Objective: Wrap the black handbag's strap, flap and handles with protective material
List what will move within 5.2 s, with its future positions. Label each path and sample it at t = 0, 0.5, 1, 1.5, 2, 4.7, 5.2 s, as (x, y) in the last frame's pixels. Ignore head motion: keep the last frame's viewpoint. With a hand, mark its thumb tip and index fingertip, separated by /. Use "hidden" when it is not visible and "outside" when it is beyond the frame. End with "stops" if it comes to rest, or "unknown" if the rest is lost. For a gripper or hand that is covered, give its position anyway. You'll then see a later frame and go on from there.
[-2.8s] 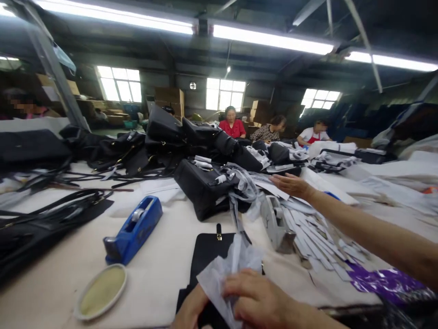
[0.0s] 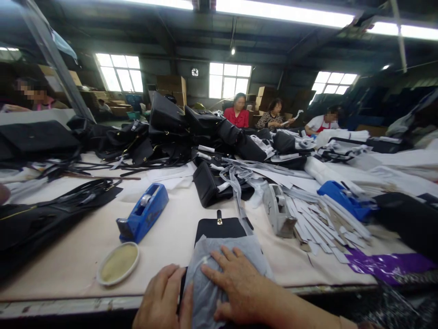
translucent white tissue sheet: (226, 274) (229, 283) (229, 285) (227, 278) (222, 280) hidden hidden
left hand: (201, 289)/(198, 267) (225, 267)/(228, 252) (229, 270)/(228, 251) (231, 279)/(229, 252) (203, 278)/(197, 252) unknown
right hand: (212, 322)/(202, 267) (273, 296)/(264, 268) (252, 293)/(254, 300) (241, 302)/(230, 274) (225, 300)/(232, 256) unknown

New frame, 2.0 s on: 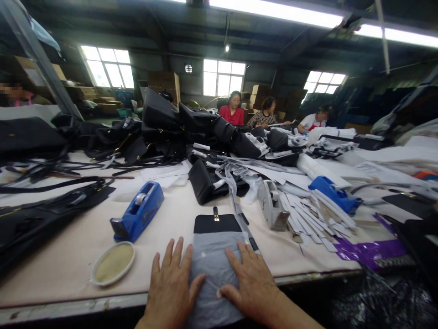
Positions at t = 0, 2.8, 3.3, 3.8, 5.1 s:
translucent white tissue sheet: (219, 274) hidden hidden (237, 275) (234, 276)
white foam roll: hidden hidden (418, 276) (356, 219) (228, 252)

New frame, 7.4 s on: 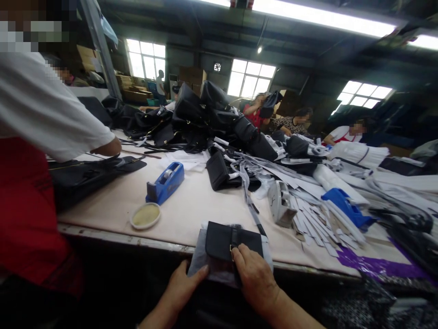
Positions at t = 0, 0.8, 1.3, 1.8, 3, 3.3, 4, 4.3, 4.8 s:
black flap handbag with gold clasp: (229, 258) (234, 266) (236, 270) (237, 279) (233, 283) stops
translucent white tissue sheet: (222, 267) (230, 266) (230, 262) (229, 263) (228, 274) (227, 272) (232, 272) (232, 272) (234, 275)
left hand: (206, 263)/(197, 264) (230, 273)/(230, 257) (233, 268)/(234, 256) (233, 268)/(233, 255) (233, 277)/(233, 259) stops
right hand: (245, 265)/(233, 249) (245, 262)/(240, 258) (249, 259)/(247, 265) (247, 256)/(246, 264) (240, 273)/(232, 267) (242, 276)/(234, 262) (253, 254)/(244, 257) (252, 253)/(245, 259) (246, 265)/(238, 267)

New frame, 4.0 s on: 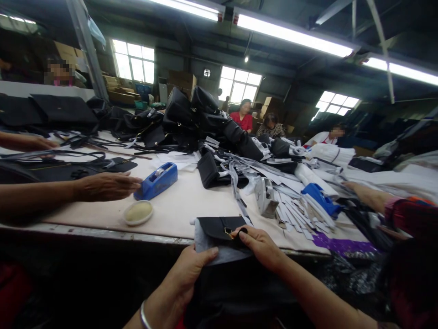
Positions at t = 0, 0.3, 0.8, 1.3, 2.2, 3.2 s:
translucent white tissue sheet: (220, 250) (221, 250) (222, 253) (222, 254) (221, 253) (222, 261)
right hand: (238, 234)/(232, 239) (238, 233)/(232, 240) (233, 244)/(226, 248) (232, 246)/(226, 251) (235, 232)/(232, 244) (234, 263)/(225, 260)

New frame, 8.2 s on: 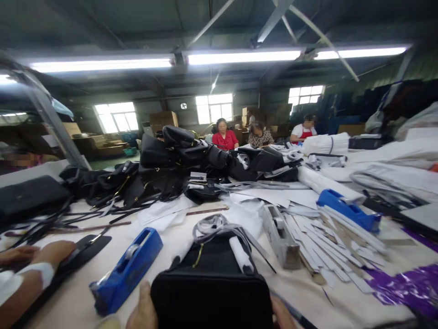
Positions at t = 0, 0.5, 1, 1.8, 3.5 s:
black handbag with gold zipper and wrapped strap: (212, 283) outside outside outside (241, 312)

